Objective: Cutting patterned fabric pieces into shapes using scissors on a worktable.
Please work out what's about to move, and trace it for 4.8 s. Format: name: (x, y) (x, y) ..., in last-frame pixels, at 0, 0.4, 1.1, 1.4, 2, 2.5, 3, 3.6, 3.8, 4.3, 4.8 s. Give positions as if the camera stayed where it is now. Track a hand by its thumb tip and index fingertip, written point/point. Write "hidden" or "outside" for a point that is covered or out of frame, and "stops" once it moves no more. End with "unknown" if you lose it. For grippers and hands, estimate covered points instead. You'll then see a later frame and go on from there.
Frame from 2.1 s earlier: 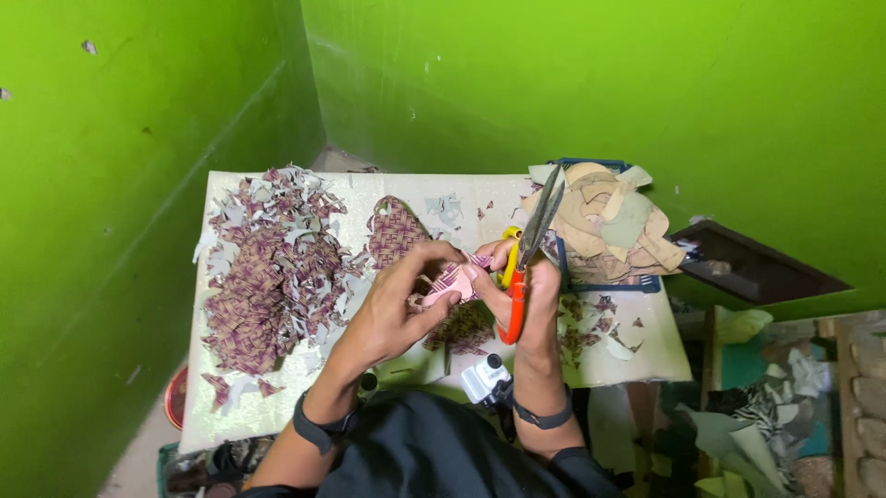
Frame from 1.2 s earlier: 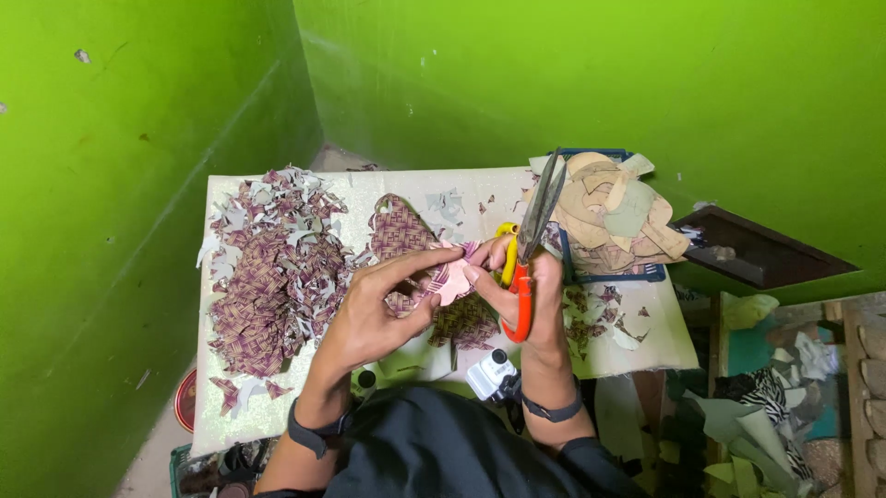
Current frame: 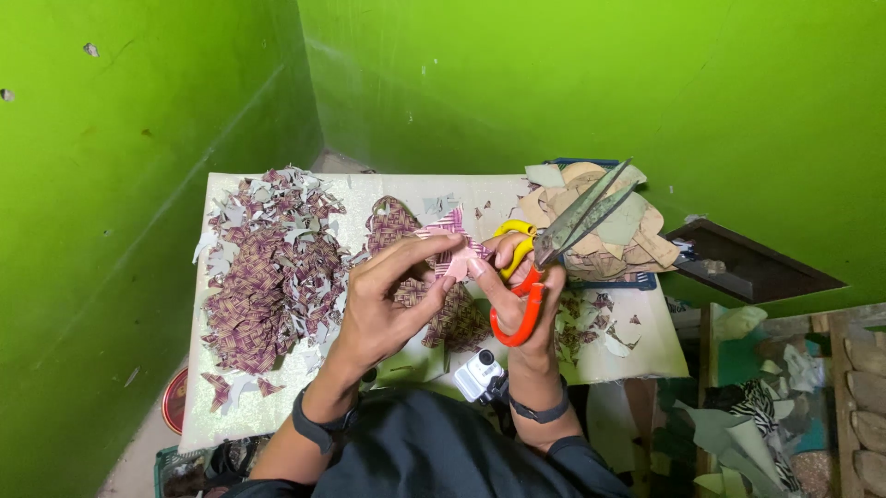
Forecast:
scissors with orange and yellow handles: (541, 257) (508, 279) (463, 300) (462, 296) (461, 291) (469, 289) (464, 291) (498, 263) (525, 259) (520, 272) (515, 278)
purple patterned fabric piece with pink template: (455, 253) (417, 222) (414, 224) (419, 226) (412, 220) (428, 229) (427, 224) (422, 245) (436, 258) stops
left hand: (443, 281)/(454, 239) (422, 256)/(397, 207) (420, 262)/(397, 208) (424, 262)/(400, 207) (419, 258)/(392, 202) (436, 268)/(412, 216) (437, 261)/(407, 210) (410, 284)/(418, 223) (417, 294)/(436, 241) (440, 279)/(433, 249) (439, 277)/(408, 214)
right hand: (478, 269)/(508, 259) (478, 306)/(473, 286) (473, 342)/(446, 303) (469, 339)/(447, 309) (453, 328)/(449, 315) (471, 323)/(469, 293) (474, 341)/(451, 328) (497, 293)/(468, 278) (466, 284)/(481, 270) (457, 276)/(480, 273) (455, 278)/(481, 273)

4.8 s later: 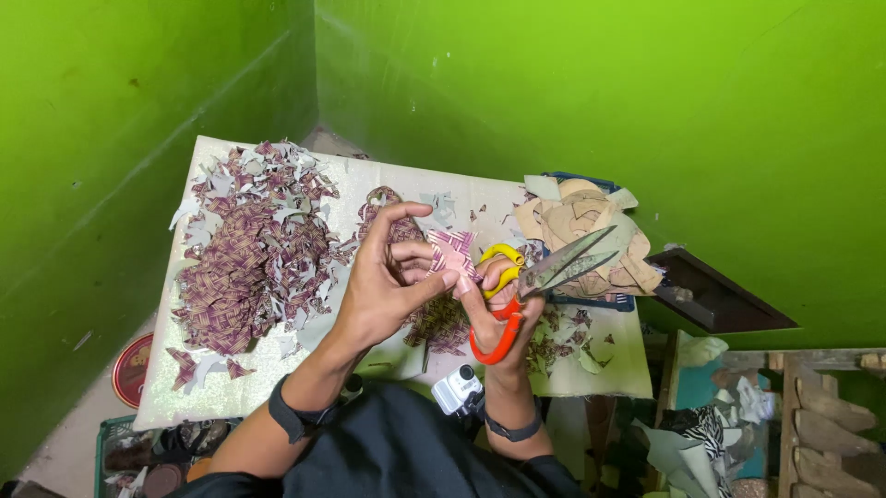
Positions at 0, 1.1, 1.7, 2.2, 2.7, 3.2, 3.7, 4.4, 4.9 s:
scissors with orange and yellow handles: (522, 290) (452, 325) (462, 321) (463, 320) (464, 318) (467, 317) (468, 316) (466, 318) (494, 313)
purple patterned fabric piece with pink template: (453, 257) (418, 232) (434, 252) (431, 255) (436, 257) (442, 256) (444, 266) (438, 273) (441, 286)
left hand: (450, 279)/(427, 211) (419, 247)/(414, 226) (436, 269)/(424, 257) (436, 271)/(424, 259) (439, 273)/(431, 259) (445, 274)/(435, 259) (449, 284)/(446, 269) (440, 290)/(443, 274) (442, 306)/(439, 296)
right hand: (461, 282)/(489, 281) (456, 351)/(437, 345) (472, 353)/(448, 342) (475, 359)/(459, 347) (470, 358)/(453, 337) (473, 355)/(454, 337) (481, 359)/(453, 338) (478, 364)/(467, 351) (486, 348)/(475, 336)

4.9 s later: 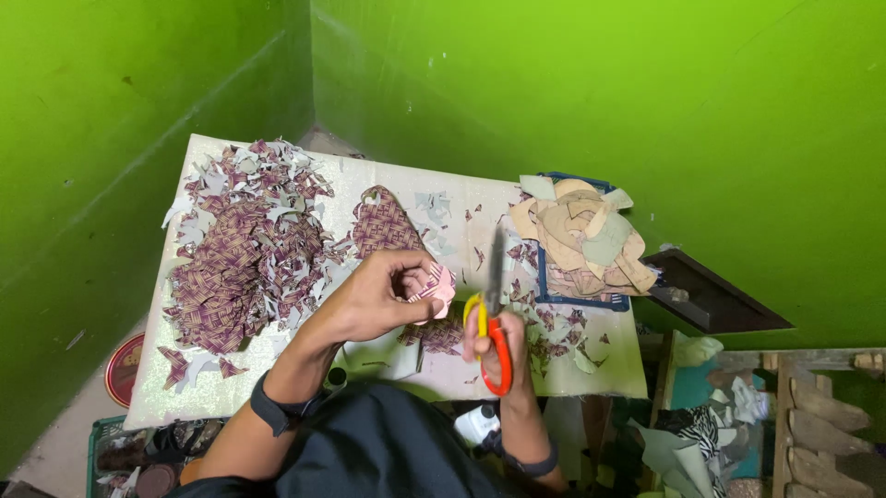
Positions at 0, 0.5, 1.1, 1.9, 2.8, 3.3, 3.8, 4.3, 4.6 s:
scissors with orange and yellow handles: (491, 314) (513, 299) (484, 311) (463, 323) (462, 319) (469, 316) (516, 302) (516, 304) (515, 296)
purple patterned fabric piece with pink template: (438, 288) (446, 299) (431, 272) (433, 277) (439, 277) (441, 276) (450, 308) (450, 290) (450, 309)
left hand: (439, 308)/(436, 297) (446, 315)/(445, 296) (438, 275)/(440, 266) (438, 280)/(434, 272) (446, 279)/(445, 274) (445, 280)/(446, 273) (445, 318)/(445, 308) (437, 281)/(425, 229) (443, 301)/(445, 254)
right hand: (483, 349)/(472, 336) (463, 306)/(482, 301) (471, 342)/(462, 320) (462, 362)/(450, 342) (464, 362)/(444, 328) (462, 351)/(451, 344) (468, 313)/(484, 308) (468, 315)/(485, 310) (466, 307)/(485, 300)

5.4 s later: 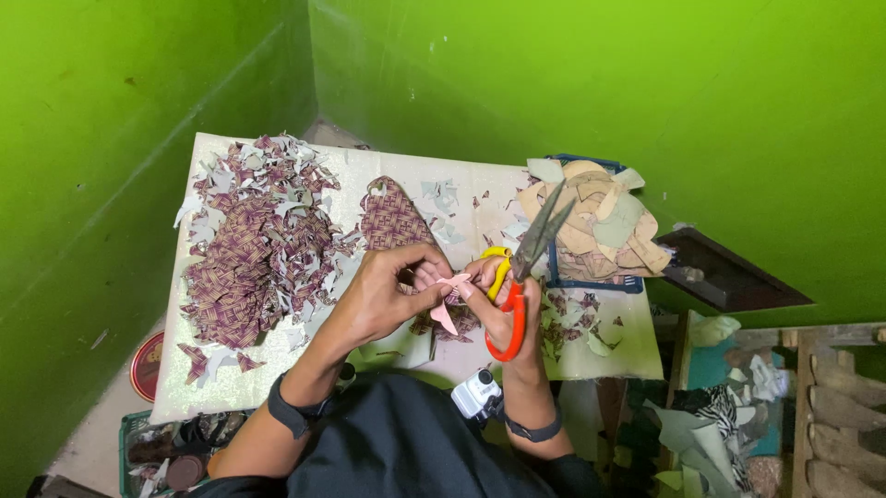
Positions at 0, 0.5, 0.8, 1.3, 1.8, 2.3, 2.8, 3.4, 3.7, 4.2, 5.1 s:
scissors with orange and yellow handles: (519, 273) (532, 266) (543, 270) (542, 271) (546, 272) (542, 281) (537, 287) (532, 291) (529, 293) (511, 309) (467, 325)
purple patterned fabric piece with pink template: (451, 296) (455, 289) (461, 288) (462, 283) (459, 285) (452, 261) (456, 262) (457, 263) (455, 262) (439, 247) (437, 251)
left hand: (446, 289)/(444, 279) (443, 300)/(448, 265) (448, 309)/(456, 277) (438, 307)/(459, 278) (433, 303)/(459, 271) (431, 289)/(450, 242) (435, 288)/(453, 245) (432, 286)/(453, 242) (428, 290)/(451, 243) (419, 275)/(437, 226) (417, 278)/(439, 229)
right hand: (465, 289)/(485, 282) (477, 274)/(494, 274) (484, 266)/(502, 272) (485, 264)/(502, 271) (483, 267)/(503, 274) (497, 286)/(504, 284) (476, 291)/(492, 286) (473, 293)/(491, 288) (473, 294)/(493, 280) (473, 321)/(481, 311) (463, 367)/(452, 323)

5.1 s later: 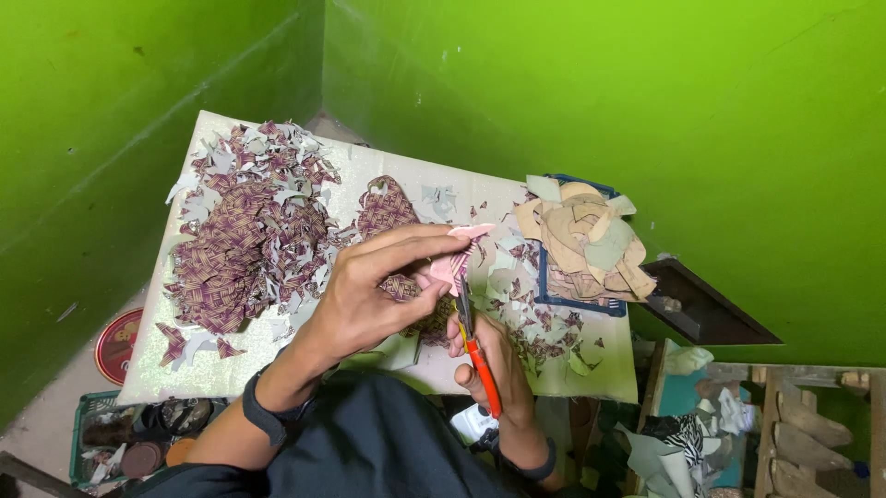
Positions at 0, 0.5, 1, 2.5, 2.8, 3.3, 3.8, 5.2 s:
scissors with orange and yellow handles: (469, 336) (469, 335) (470, 334) (468, 326) (465, 324) (481, 321) (511, 284) (474, 339)
purple patterned fabric piece with pink template: (453, 260) (454, 260) (456, 261) (451, 257) (447, 258) (423, 255) (424, 306) (389, 274)
left hand: (429, 286)/(458, 239) (431, 290)/(456, 244) (431, 292)/(460, 246) (436, 288)/(455, 235) (437, 294)/(451, 236) (407, 286)/(424, 225) (407, 337)/(436, 288) (347, 302)/(425, 268)
right hand: (466, 378)/(452, 332) (472, 382)/(455, 344) (468, 388)/(456, 337) (465, 378)/(456, 338) (475, 379)/(454, 341) (481, 366)/(466, 340) (455, 297)/(472, 295) (500, 383)/(476, 353)

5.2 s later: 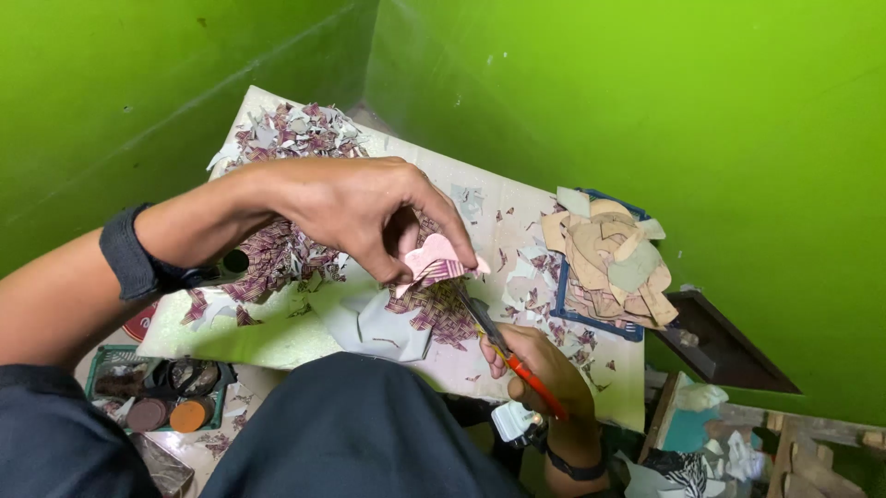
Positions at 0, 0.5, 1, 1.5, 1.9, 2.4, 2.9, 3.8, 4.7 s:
scissors with orange and yellow handles: (500, 346) (503, 344) (502, 343) (505, 349) (501, 348) (496, 342) (501, 340) (490, 333) (566, 340)
purple patterned fabric piece with pink template: (435, 263) (448, 287) (446, 290) (451, 303) (451, 305) (457, 303) (454, 231) (487, 249) (599, 285)
left hand: (390, 284)/(470, 262) (404, 302)/(477, 289) (405, 298)/(482, 301) (409, 303)/(487, 310) (411, 313)/(485, 318) (418, 322)/(492, 316) (426, 249)/(490, 213) (470, 283)/(503, 206) (596, 293)/(583, 249)
right hand: (527, 390)/(496, 363) (520, 380)/(501, 356) (507, 366)/(505, 365) (533, 384)/(506, 371) (512, 384)/(505, 370) (504, 372)/(507, 365) (534, 389)/(487, 357) (507, 375)/(476, 352) (589, 376)/(559, 360)

